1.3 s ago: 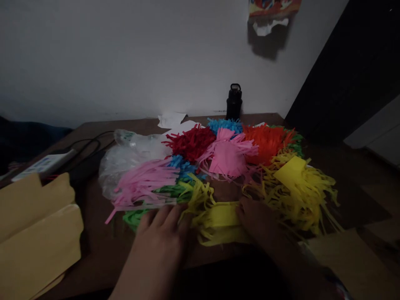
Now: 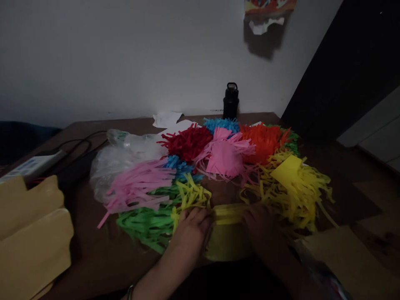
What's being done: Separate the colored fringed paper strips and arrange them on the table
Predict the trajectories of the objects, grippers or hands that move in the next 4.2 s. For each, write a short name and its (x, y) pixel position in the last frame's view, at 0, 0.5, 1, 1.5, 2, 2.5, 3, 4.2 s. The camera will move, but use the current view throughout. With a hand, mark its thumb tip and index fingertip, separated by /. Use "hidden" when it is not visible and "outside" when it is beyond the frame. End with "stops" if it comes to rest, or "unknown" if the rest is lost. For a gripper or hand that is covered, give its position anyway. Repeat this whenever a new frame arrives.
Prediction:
yellow fringed paper strip: (226, 218) (227, 216) (224, 218) (227, 221) (229, 221) (223, 226) (230, 225) (229, 218)
left hand: (213, 220)/(216, 221) (211, 210)/(210, 213) (220, 220)/(220, 221) (217, 221)/(219, 223) (216, 217)/(220, 214) (222, 221)/(220, 225) (220, 221)/(221, 222) unknown
right hand: (243, 215)/(242, 220) (243, 205)/(241, 206) (229, 220)/(229, 224) (244, 220)/(241, 222) (244, 211)/(239, 214) (228, 218)/(227, 225) (246, 224)/(241, 228) (239, 215)/(234, 218)

